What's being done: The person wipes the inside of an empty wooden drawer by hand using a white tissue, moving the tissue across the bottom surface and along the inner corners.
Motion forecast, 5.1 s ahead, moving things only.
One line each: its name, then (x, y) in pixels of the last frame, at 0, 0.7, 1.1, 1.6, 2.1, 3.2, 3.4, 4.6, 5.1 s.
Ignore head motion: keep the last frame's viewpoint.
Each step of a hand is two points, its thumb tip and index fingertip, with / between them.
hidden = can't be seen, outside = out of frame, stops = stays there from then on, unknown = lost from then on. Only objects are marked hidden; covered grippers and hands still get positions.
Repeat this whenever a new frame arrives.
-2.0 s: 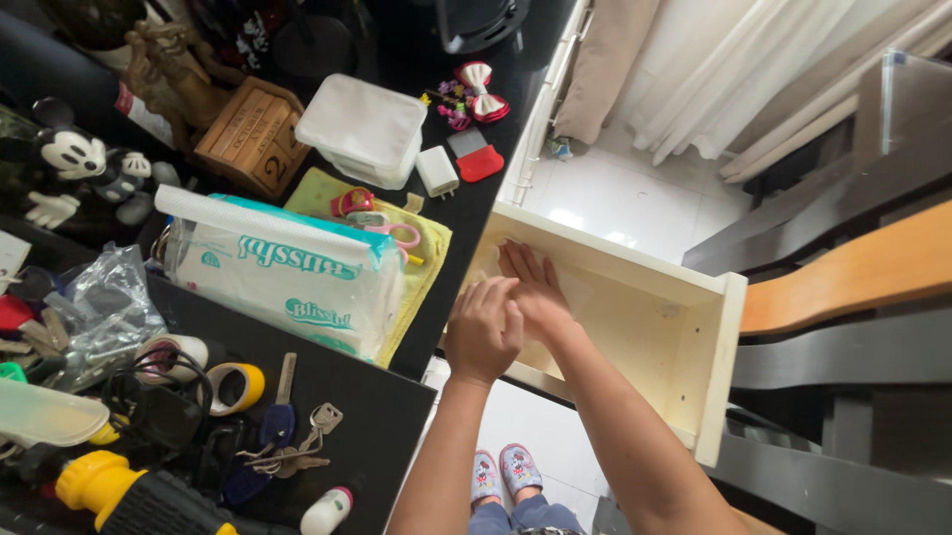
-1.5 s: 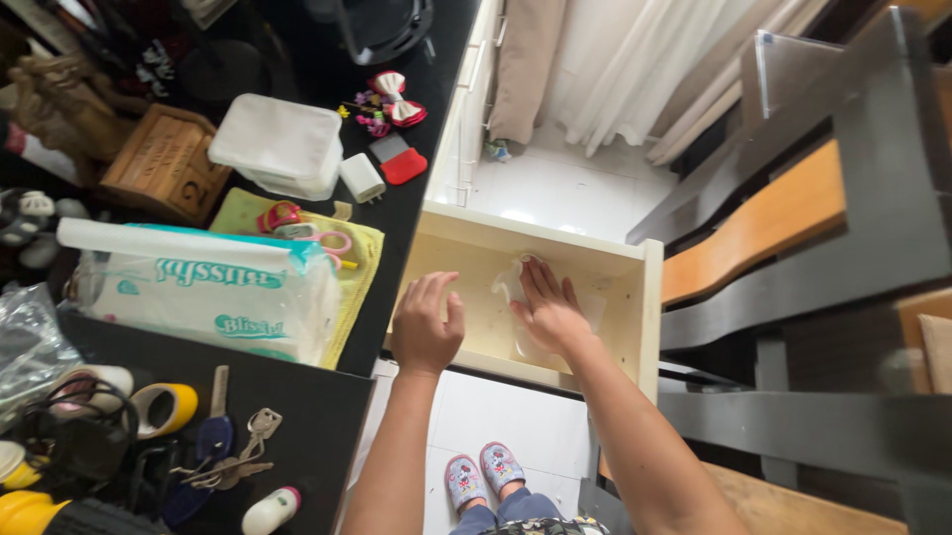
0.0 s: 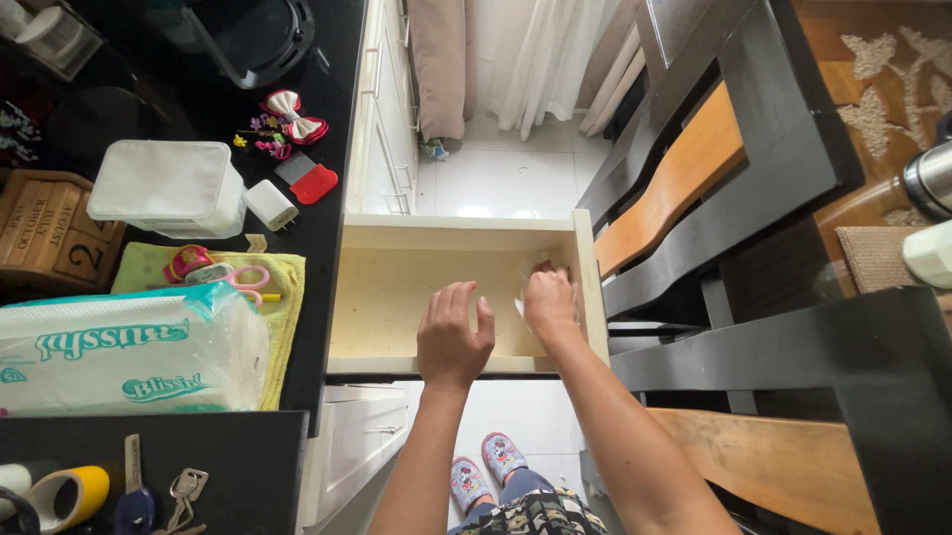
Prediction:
white tissue: (531, 291) (519, 300) (519, 283) (524, 278) (529, 281) (531, 283) (527, 294) (529, 315) (504, 302)
left hand: (481, 302)/(472, 287) (484, 306)/(471, 286) (483, 304)/(470, 285) (482, 304)/(469, 286) (481, 307)/(470, 288) (482, 308)/(469, 285) (482, 309)/(469, 286) (486, 307)/(475, 270) (502, 315)/(486, 297)
right hand: (536, 291)/(539, 288) (511, 313)/(536, 278) (506, 293)/(540, 267) (513, 277)/(553, 253) (513, 281)/(543, 251) (518, 318)/(535, 263) (527, 309)/(529, 272) (517, 309)/(511, 281) (504, 290)/(499, 283)

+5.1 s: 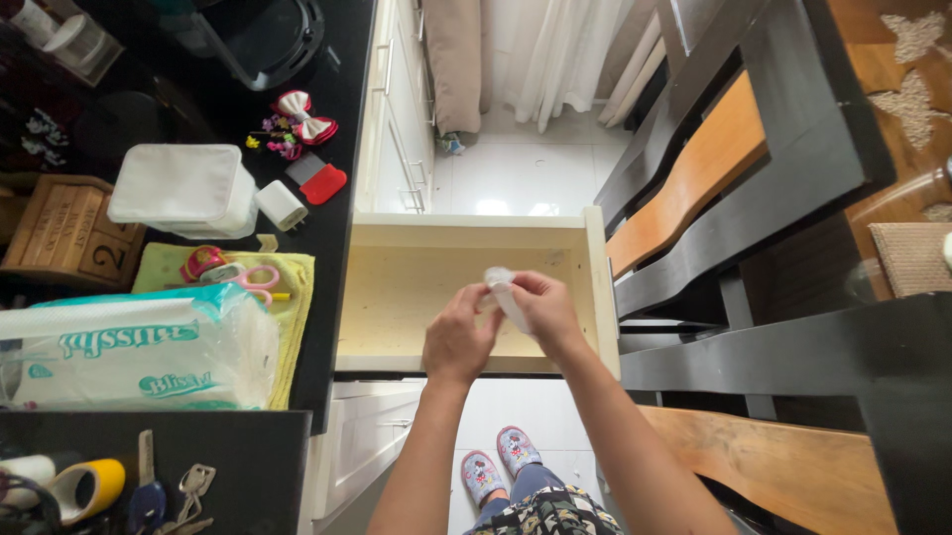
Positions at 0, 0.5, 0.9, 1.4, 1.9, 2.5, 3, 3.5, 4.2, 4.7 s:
white tissue: (507, 297) (494, 301) (496, 272) (528, 254) (559, 254) (563, 258) (565, 260) (568, 259) (555, 265) hidden
left hand: (504, 310)/(488, 292) (479, 321)/(488, 301) (490, 314)/(489, 279) (492, 311)/(488, 275) (492, 310)/(483, 276) (490, 312)/(479, 279) (486, 312)/(476, 279) (489, 313)/(478, 277) stops
right hand: (507, 285)/(502, 278) (495, 302)/(487, 280) (510, 285)/(497, 269) (524, 282)/(517, 247) (537, 283)/(547, 249) (539, 285)/(558, 253) (540, 284)/(565, 245) (540, 278)/(556, 256) (536, 293)/(545, 288) (544, 316)/(542, 316)

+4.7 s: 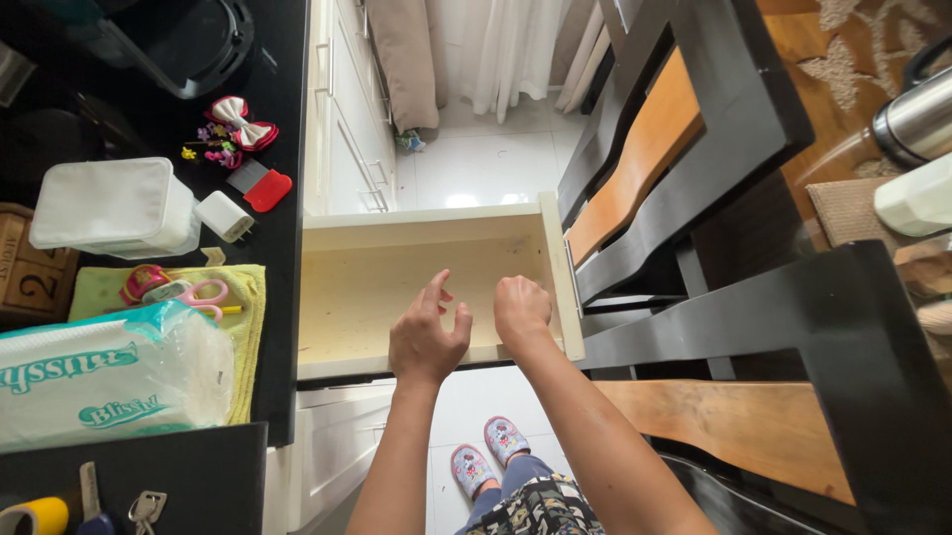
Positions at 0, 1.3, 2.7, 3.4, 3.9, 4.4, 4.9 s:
white tissue: hidden (470, 306) (519, 239) (522, 235) (517, 234) (514, 238) (512, 240)
right hand: (514, 304)/(513, 304) (483, 298)/(472, 291) (487, 271)/(521, 237) (486, 268)/(517, 236) (489, 269)/(511, 238) (490, 272)/(507, 240) (491, 272)/(503, 243)

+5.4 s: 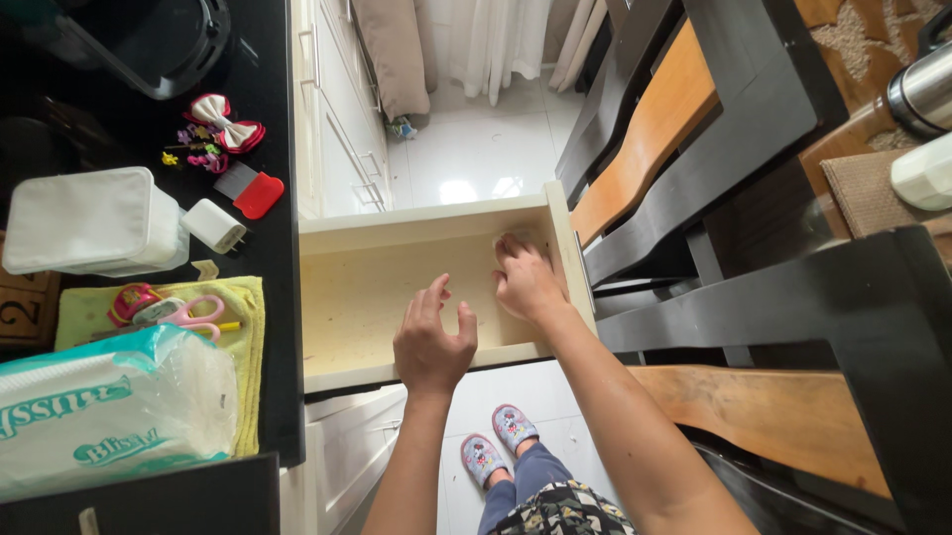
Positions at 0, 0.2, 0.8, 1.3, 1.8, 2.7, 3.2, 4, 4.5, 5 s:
white tissue: (513, 241) (502, 254) (528, 242) (527, 233) (527, 234) (514, 239) (508, 243) (506, 256) (474, 291) (468, 293)
left hand: (461, 307)/(446, 279) (462, 309)/(447, 281) (462, 311)/(448, 282) (463, 310)/(449, 281) (464, 310)/(450, 281) (468, 311)/(454, 279) (467, 312)/(452, 280) (464, 313)/(450, 280) (436, 303)/(434, 271) (444, 292)/(448, 288)
right hand: (498, 278)/(499, 246) (496, 286)/(495, 260) (510, 280)/(517, 259) (507, 264)/(521, 234) (518, 267)/(519, 234) (517, 277)/(512, 242) (516, 275)/(502, 244) (519, 283)/(495, 261) (482, 298)/(466, 276) (487, 303)/(468, 279)

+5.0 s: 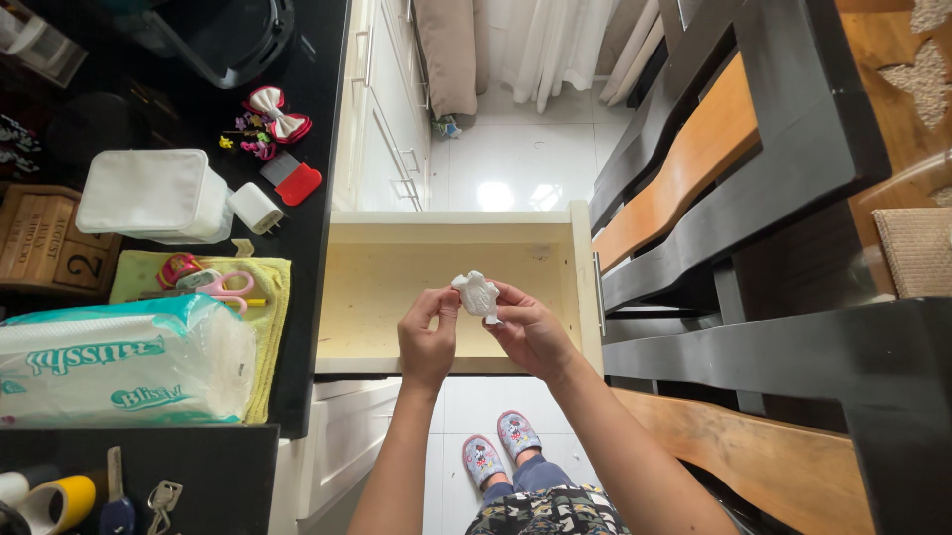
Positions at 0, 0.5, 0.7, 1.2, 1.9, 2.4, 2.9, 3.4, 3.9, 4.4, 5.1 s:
white tissue: (478, 296) (466, 300) (465, 300) (461, 284) (546, 256) (542, 257) (537, 254) (530, 253) (526, 255) (522, 259) (496, 289)
right hand: (495, 308)/(480, 282) (483, 311)/(486, 283) (466, 319)/(461, 304) (472, 300)/(471, 288) (522, 294)/(545, 251) (507, 289)/(537, 251) (505, 286)/(531, 251) (507, 288)/(525, 258) (513, 290)/(521, 260) (523, 292)/(515, 264) (514, 306)/(502, 302)

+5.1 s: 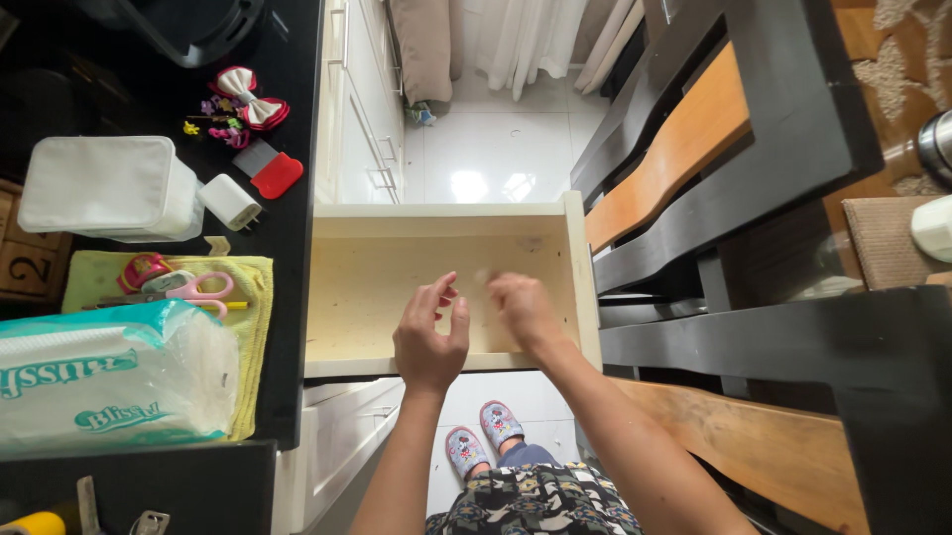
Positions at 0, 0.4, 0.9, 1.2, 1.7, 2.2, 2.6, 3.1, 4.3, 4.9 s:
white tissue: (486, 281) (523, 242) (519, 246) (514, 258) (509, 277) (499, 300) (495, 303) (480, 289) (510, 297) hidden
left hand: (459, 301)/(454, 277) (462, 302)/(455, 276) (460, 302)/(453, 274) (459, 303)/(452, 275) (463, 305)/(455, 277) (454, 299)/(458, 279) (468, 296)/(470, 281) (461, 301)/(472, 281) (436, 304)/(450, 286) (434, 306)/(445, 287)
right hand: (505, 298)/(492, 294) (531, 268)/(514, 245) (533, 274)/(512, 252) (530, 277)/(512, 259) (524, 303)/(509, 286) (495, 309)/(490, 293) (503, 300)/(491, 276) (479, 291)/(484, 279) (528, 313)/(526, 318) (549, 340)/(549, 339)

